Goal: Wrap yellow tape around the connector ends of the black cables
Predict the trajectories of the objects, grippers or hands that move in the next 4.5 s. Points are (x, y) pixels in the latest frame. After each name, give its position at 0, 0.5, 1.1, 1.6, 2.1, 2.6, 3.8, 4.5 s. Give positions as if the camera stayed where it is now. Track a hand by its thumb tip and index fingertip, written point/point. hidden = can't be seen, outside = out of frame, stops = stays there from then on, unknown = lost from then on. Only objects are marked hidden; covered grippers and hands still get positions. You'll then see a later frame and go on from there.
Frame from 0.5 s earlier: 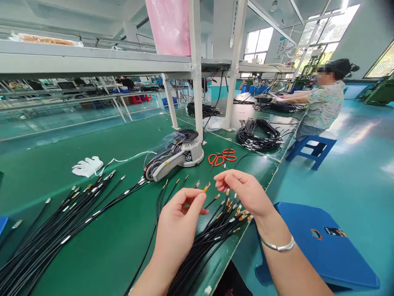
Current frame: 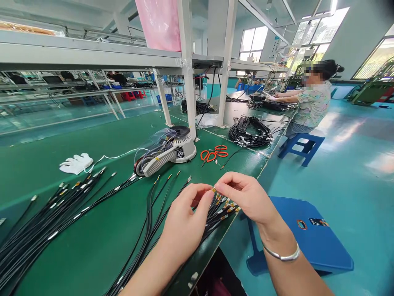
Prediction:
black cable with connector: (213, 190) (215, 193) (190, 206) (190, 206) (190, 206) (190, 206) hidden hidden
black cable with connector: (185, 185) (185, 185) (178, 176) (173, 170) (170, 179) (171, 178) (193, 189) (194, 189)
piece of yellow tape: hidden hidden hidden hidden hidden (189, 121) (195, 196) (195, 195)
left hand: (212, 194)/(214, 195) (210, 189)/(209, 190) (190, 181)/(188, 180) (180, 173)/(175, 172) (175, 181)/(174, 181) (175, 179)/(176, 181) (188, 201)/(191, 200) (189, 201)/(194, 197)
right hand: (215, 186)/(217, 191) (224, 187)/(225, 192) (229, 184)/(227, 184) (212, 163)/(210, 165) (190, 119)/(191, 121) (190, 115)/(190, 120) (203, 209)/(196, 196) (202, 208)/(196, 198)

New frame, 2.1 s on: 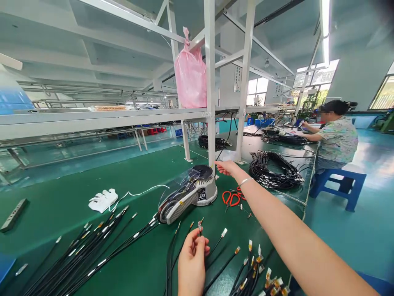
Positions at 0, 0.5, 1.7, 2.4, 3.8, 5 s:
black cable with connector: (201, 230) (203, 230) (234, 254) (235, 254) (232, 252) (229, 250)
piece of yellow tape: hidden (217, 161) (239, 264) (239, 264) (236, 259) (231, 255)
left hand: (208, 234)/(203, 230) (208, 233)/(206, 231) (229, 271)/(234, 270) (231, 272)/(238, 267) (234, 266)/(234, 260) (233, 262)/(232, 267)
right hand: (216, 159)/(217, 159) (218, 157)/(218, 161) (252, 290)/(242, 267) (251, 288)/(242, 270) (248, 279)/(236, 263) (238, 256)/(237, 263)

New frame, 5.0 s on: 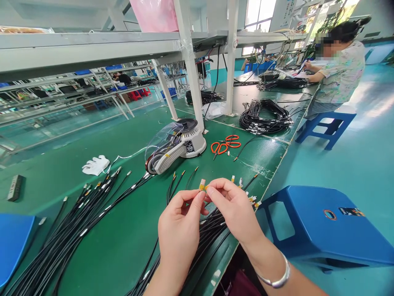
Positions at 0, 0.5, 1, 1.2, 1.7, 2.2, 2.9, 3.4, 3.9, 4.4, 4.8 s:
black cable with connector: (203, 185) (201, 185) (201, 185) (201, 186) (197, 197) (202, 191) (222, 186) hidden hidden hidden hidden
piece of yellow tape: (203, 188) (201, 187) (200, 188) (199, 188) (197, 195) (202, 191) (222, 185) hidden hidden hidden hidden
left hand: (205, 193)/(205, 196) (202, 191)/(204, 195) (200, 192)/(204, 197) (199, 191)/(204, 203) (199, 199)/(196, 216) (206, 196)/(207, 205) (223, 183)/(226, 195) (205, 209)/(207, 199) unknown
right hand: (208, 188)/(208, 193) (203, 186)/(205, 192) (202, 186)/(201, 191) (202, 188)/(202, 192) (199, 197)/(201, 196) (210, 185)/(203, 184) (222, 179)/(223, 183) (210, 151)/(202, 149) (185, 130)/(185, 124) (202, 121)/(194, 113) (205, 164)/(203, 163)

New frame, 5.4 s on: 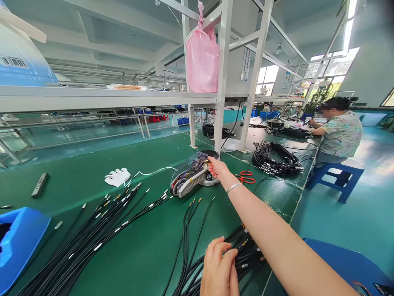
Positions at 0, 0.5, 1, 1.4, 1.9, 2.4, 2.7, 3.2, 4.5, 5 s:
piece of yellow tape: hidden hidden hidden hidden (215, 157) (240, 216) (240, 228) hidden (214, 266) (298, 286)
left hand: (227, 260)/(238, 256) (226, 261)/(238, 255) (229, 261)/(240, 255) (229, 260)/(240, 254) (232, 262)/(242, 256) (236, 217)/(233, 215) (243, 226)/(238, 222) (212, 239)/(211, 239) (211, 270)/(205, 264) (251, 228)/(253, 224)
right hand: (209, 159)/(209, 162) (210, 159)/(210, 162) (215, 156)/(214, 160) (213, 159)/(213, 162) (214, 154)/(214, 157) (244, 214)/(241, 219) (241, 224)/(238, 231) (222, 233)/(215, 235) (224, 271)/(224, 277) (304, 288)/outside

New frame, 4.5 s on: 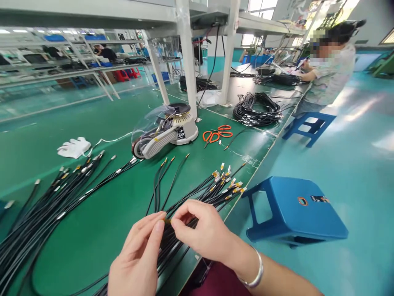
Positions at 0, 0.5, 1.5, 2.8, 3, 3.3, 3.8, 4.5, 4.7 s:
black cable with connector: hidden (216, 175) (200, 179) (201, 179) (201, 179) (200, 179) (200, 179) stops
piece of yellow tape: (167, 220) (246, 219) (210, 204) (200, 183) (200, 182) (201, 182) (200, 183) (195, 182) (195, 181)
left hand: (162, 225)/(161, 219) (215, 179)/(218, 176) (200, 182)/(202, 177) (194, 194)/(204, 188) (193, 195)/(203, 187) (192, 194)/(202, 186) (192, 194)/(199, 184) (192, 187)/(195, 188) (193, 187)/(196, 189)
right hand: (177, 222)/(176, 228) (251, 219)/(252, 224) (215, 201)/(211, 200) (201, 187)/(206, 192) (202, 187)/(206, 192) (202, 188)/(205, 192) (201, 187)/(204, 193) (199, 185)/(201, 191) (199, 185)/(201, 192)

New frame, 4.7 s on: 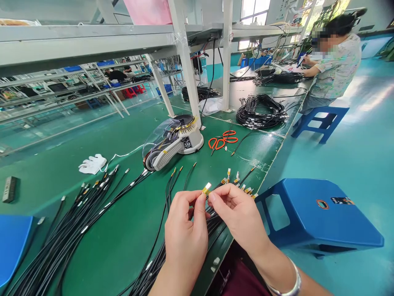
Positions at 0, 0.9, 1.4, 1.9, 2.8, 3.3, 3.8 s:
black cable with connector: (207, 188) (206, 188) (207, 190) (206, 191) (214, 194) (223, 197) (218, 194)
piece of yellow tape: (206, 192) (205, 191) (206, 194) (205, 195) (213, 196) (222, 198) (218, 195)
left hand: (203, 197)/(207, 199) (203, 196)/(205, 200) (206, 195)/(209, 204) (204, 196)/(207, 213) (211, 198)/(214, 206) (219, 204)/(221, 198) (220, 199)/(222, 207)
right hand: (210, 195)/(212, 202) (208, 194)/(212, 202) (209, 192)/(210, 199) (209, 195)/(209, 201) (226, 186)/(218, 188) (227, 192)/(229, 198) (220, 193)/(221, 196)

